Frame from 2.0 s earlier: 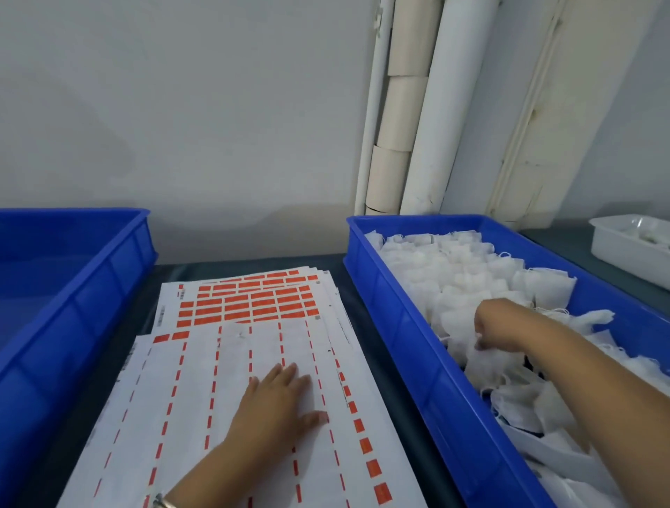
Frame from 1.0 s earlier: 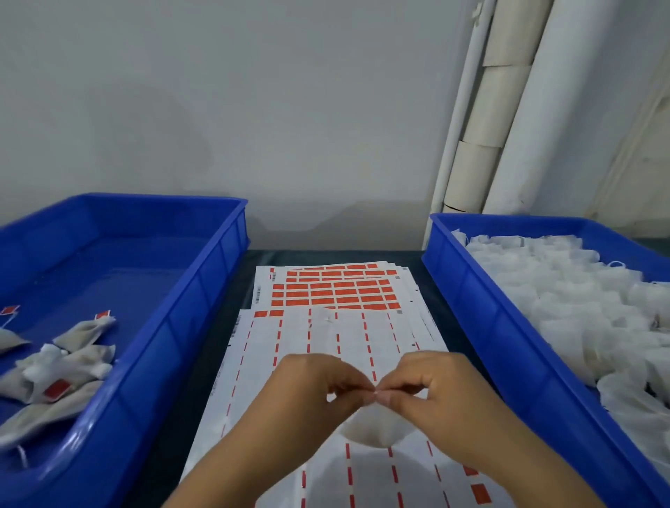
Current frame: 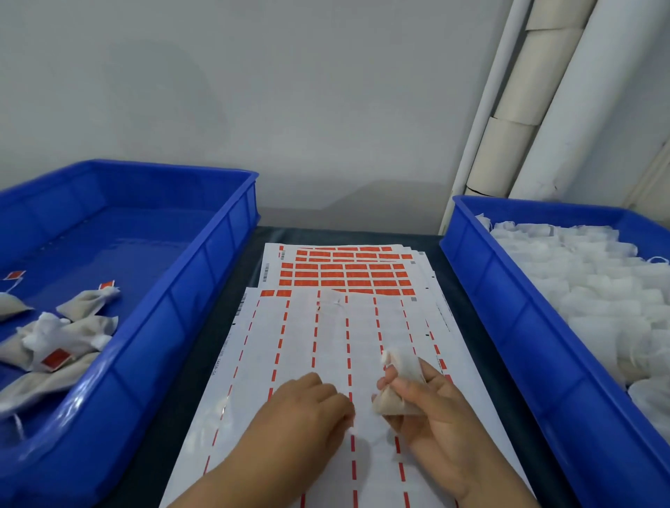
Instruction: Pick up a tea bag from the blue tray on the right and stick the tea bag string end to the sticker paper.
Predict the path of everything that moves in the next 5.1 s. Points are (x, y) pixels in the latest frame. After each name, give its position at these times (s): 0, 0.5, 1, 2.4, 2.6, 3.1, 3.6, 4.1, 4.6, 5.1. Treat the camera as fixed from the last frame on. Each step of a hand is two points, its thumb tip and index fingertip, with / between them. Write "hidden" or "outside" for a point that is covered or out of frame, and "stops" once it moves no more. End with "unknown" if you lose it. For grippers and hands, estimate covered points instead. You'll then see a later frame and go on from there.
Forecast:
white tea bag: (399, 385) (381, 401) (386, 376) (382, 381) (375, 394) (381, 397) (382, 399) (381, 396) (394, 394) (335, 400)
left hand: (361, 400)/(371, 387) (380, 359)/(387, 369) (355, 351)/(365, 358) (374, 352)/(375, 343) (360, 340)/(364, 338) (367, 383)/(380, 358) (367, 358)/(359, 365) (362, 366)/(366, 353) (338, 317)/(337, 302) (341, 332)/(342, 320)
right hand: (383, 384)/(379, 355) (348, 410)/(347, 392) (354, 368)/(369, 361) (367, 344)/(368, 359) (358, 352)/(350, 367) (360, 355)/(345, 358) (359, 360)/(357, 374) (358, 355)/(352, 369) (365, 364)/(360, 356) (344, 359)/(330, 365)

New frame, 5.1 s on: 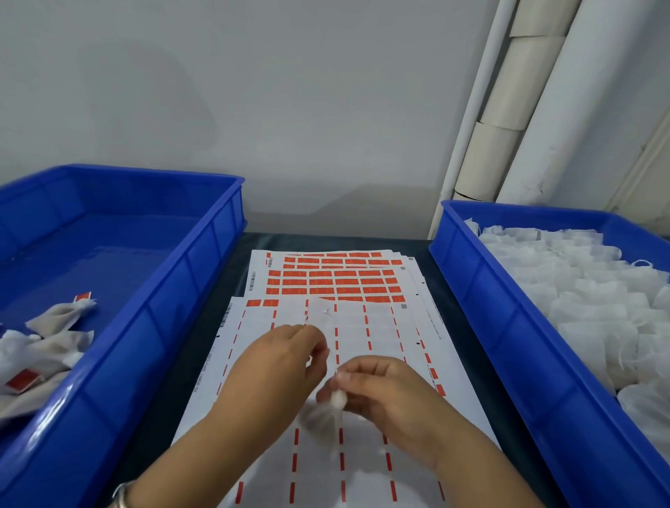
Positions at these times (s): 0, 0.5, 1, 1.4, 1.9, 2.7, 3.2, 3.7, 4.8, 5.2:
white tea bag: (322, 417) (318, 354) (321, 329) (332, 323) (334, 326) (332, 322) stops
white sheet of red stickers: (330, 403) (330, 403) (330, 403) (324, 386) (324, 389) (322, 387) (321, 385) (320, 382) (317, 379) (315, 376)
red sticker tag: (271, 303) (271, 303) (271, 303) (284, 294) (286, 297) (286, 296) (285, 295) (284, 293) (284, 295) (272, 294)
left hand: (329, 345)/(330, 331) (269, 287)/(269, 275) (262, 299)/(267, 283) (300, 306)/(286, 284) (304, 304)/(292, 288) (293, 297)/(292, 296) (298, 296)/(292, 289) (295, 296)/(284, 284) (286, 294)/(283, 291) (287, 288)/(274, 282)
right hand: (332, 374)/(317, 381) (309, 310)/(297, 313) (284, 294)/(282, 286) (289, 296)/(290, 277) (291, 303)/(289, 275) (286, 298)/(287, 271) (287, 296)/(290, 275) (285, 294)/(289, 267) stops

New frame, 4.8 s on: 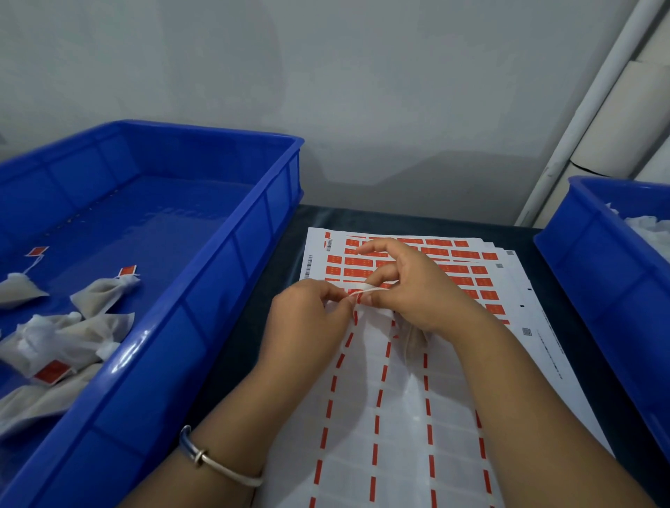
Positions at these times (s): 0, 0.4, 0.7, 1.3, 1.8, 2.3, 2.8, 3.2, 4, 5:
white tea bag: (414, 337) (412, 338) (412, 337) (412, 337) (403, 332) (394, 326) (380, 333) (381, 336) (383, 342) (383, 337)
red sticker tag: (351, 295) (336, 294) (340, 291) (328, 287) (311, 273) (329, 277) (331, 268) (331, 265) (327, 274) (330, 279)
left hand: (353, 294)/(348, 288) (355, 287)/(337, 275) (348, 287)/(337, 278) (331, 288)/(322, 266) (305, 266)/(303, 255) (316, 272)/(319, 259) (327, 273)/(330, 268) (328, 273)/(331, 266) (321, 271)/(323, 272) (323, 275)/(328, 273)
right hand: (350, 297)/(356, 254) (350, 296)/(356, 256) (351, 295)/(356, 263) (353, 294)/(361, 292) (361, 270)/(348, 266) (351, 263)/(349, 262) (340, 250)/(339, 250) (338, 254)/(342, 257) (325, 272)/(327, 273) (333, 272)/(332, 274)

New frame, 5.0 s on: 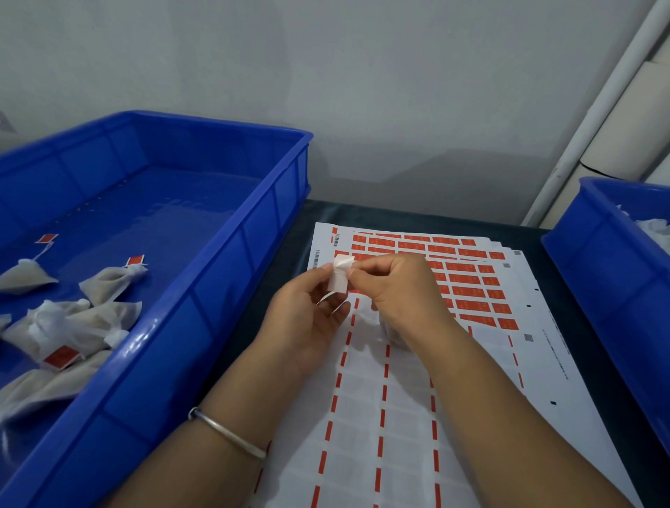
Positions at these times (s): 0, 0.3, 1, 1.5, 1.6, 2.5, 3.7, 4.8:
white tea bag: (392, 331) (392, 331) (397, 331) (394, 331) (394, 330) (402, 334) (116, 304) (116, 304)
red sticker tag: (340, 272) (341, 273) (356, 267) (348, 262) (346, 264) (398, 267) (105, 287) (105, 287)
left hand: (332, 269)/(337, 267) (332, 270)/(332, 267) (355, 269)/(363, 266) (346, 264)/(357, 268) (344, 266)/(356, 267) (394, 266)/(395, 269) (278, 313)/(290, 287) unknown
right hand: (342, 266)/(341, 268) (343, 270)/(348, 276) (354, 272)/(350, 270) (355, 276)/(346, 270) (352, 269)/(346, 267) (399, 254)/(402, 258) (426, 397)/(436, 346) outside

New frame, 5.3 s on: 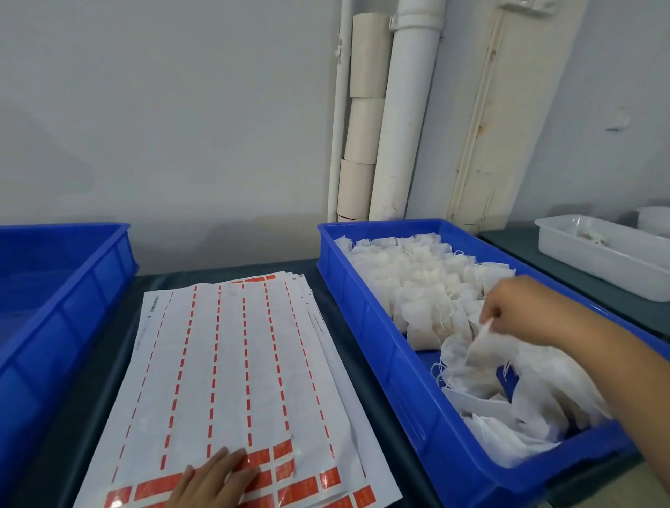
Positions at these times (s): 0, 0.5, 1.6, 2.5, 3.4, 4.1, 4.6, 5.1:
white tea bag: (492, 348) (279, 404) (215, 461) (257, 418) (231, 445) (224, 445) (237, 465) (236, 464)
left hand: (293, 484)/(290, 468) (296, 393)/(286, 351) (234, 408)/(228, 420) (198, 443)/(200, 456) (219, 419)/(228, 428) (204, 417)/(205, 406) (210, 442)/(220, 437) (200, 417)/(202, 423)
right hand: (494, 325)/(474, 324) (274, 365)/(261, 358) (240, 364)/(236, 368) (242, 396)/(231, 393) (197, 450)/(214, 415) (217, 435)/(213, 432) (208, 449)/(194, 452) (215, 451)/(206, 445)

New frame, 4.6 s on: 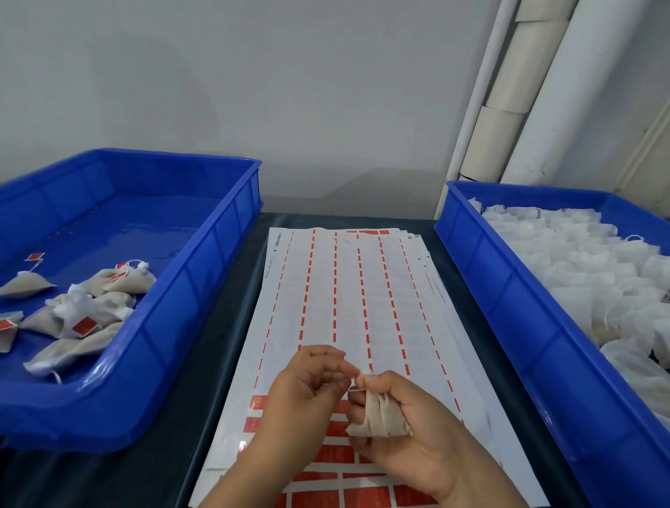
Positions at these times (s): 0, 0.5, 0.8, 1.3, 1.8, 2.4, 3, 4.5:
white tea bag: (379, 412) (378, 410) (402, 424) (433, 416) (487, 458) (477, 474) (461, 471) (517, 452)
red sticker tag: (407, 407) (407, 407) (407, 407) (407, 407) (407, 407) (407, 407) (395, 398) (345, 366)
left hand: (345, 380)/(362, 379) (346, 354)/(345, 360) (341, 324)/(341, 336) (434, 320)/(432, 332) (436, 452)/(403, 370) (424, 425)/(389, 361) (410, 402)/(398, 380) (332, 356)/(339, 365)
right hand: (355, 387)/(342, 387) (359, 391)/(346, 382) (383, 413)/(368, 389) (450, 367)/(430, 365) (468, 387)/(486, 403) (413, 407)/(418, 389) (405, 398)/(408, 374) (510, 377)/(493, 379)

